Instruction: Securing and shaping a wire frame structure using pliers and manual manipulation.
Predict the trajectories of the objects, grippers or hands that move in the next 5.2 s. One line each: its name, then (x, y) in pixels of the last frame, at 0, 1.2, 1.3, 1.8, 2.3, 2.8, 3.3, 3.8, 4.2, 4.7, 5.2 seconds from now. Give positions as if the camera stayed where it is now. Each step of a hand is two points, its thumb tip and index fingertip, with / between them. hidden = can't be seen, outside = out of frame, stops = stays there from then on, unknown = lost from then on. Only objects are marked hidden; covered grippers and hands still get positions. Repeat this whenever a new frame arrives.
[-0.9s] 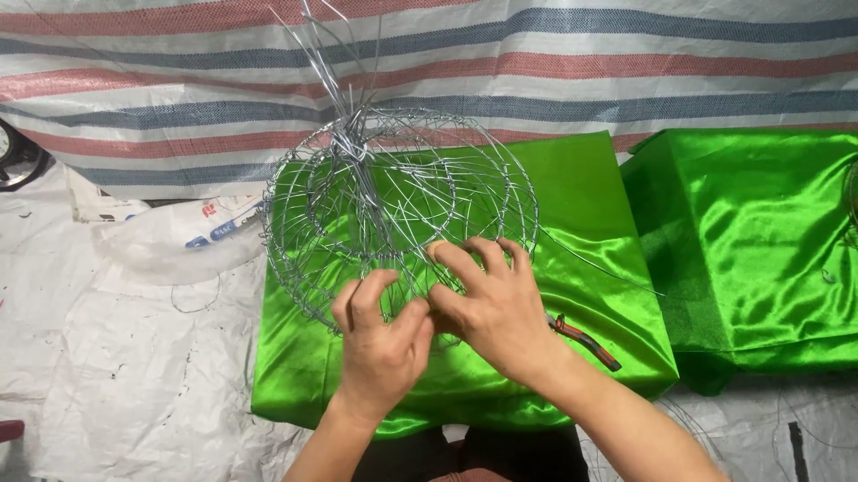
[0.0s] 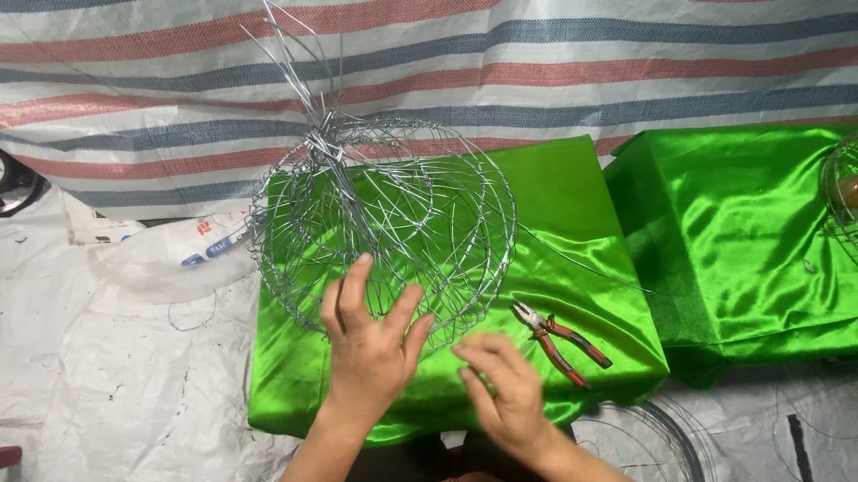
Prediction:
left hand: (436, 316)/(419, 290) (434, 316)/(424, 290) (436, 318)/(426, 292) (439, 322)/(428, 293) (437, 315)/(427, 290) (439, 310)/(414, 295) (441, 311)/(421, 296) (441, 312)/(424, 299) (437, 308)/(424, 300) (441, 302)/(428, 292) (433, 298)/(424, 301)
right hand: (457, 362)/(457, 335) (458, 344)/(428, 303) (456, 340)/(424, 299) (436, 360)/(426, 316) (441, 334)/(445, 353) (433, 317)/(442, 309) (477, 338)/(477, 360) (490, 396)/(473, 346) (453, 366)/(453, 351) (466, 357)/(460, 349) (408, 280)/(422, 288)

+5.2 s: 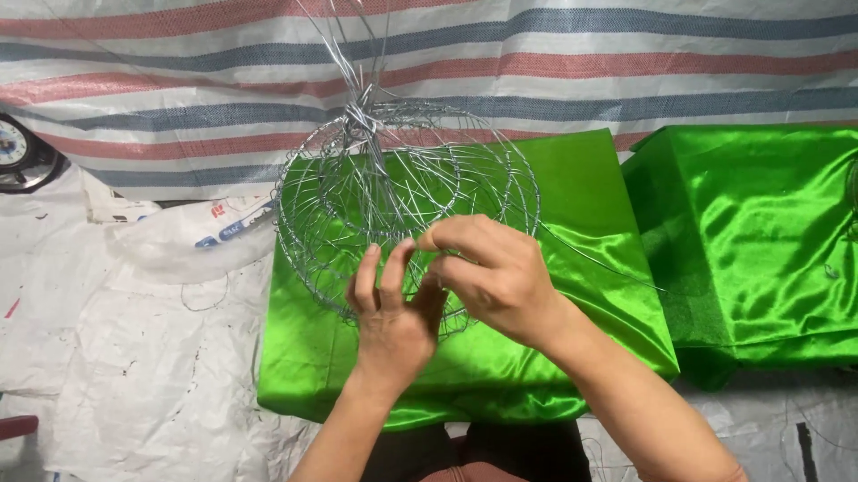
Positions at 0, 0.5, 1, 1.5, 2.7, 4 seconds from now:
left hand: (445, 285)/(436, 288) (441, 290)/(409, 289) (424, 290)/(415, 270) (424, 293)/(414, 282) (414, 277)/(432, 266) (450, 240)/(436, 250)
right hand: (424, 264)/(437, 273) (447, 275)/(446, 257) (445, 277)/(450, 265) (427, 265)/(457, 271) (437, 278)/(446, 251) (518, 304)/(527, 296)

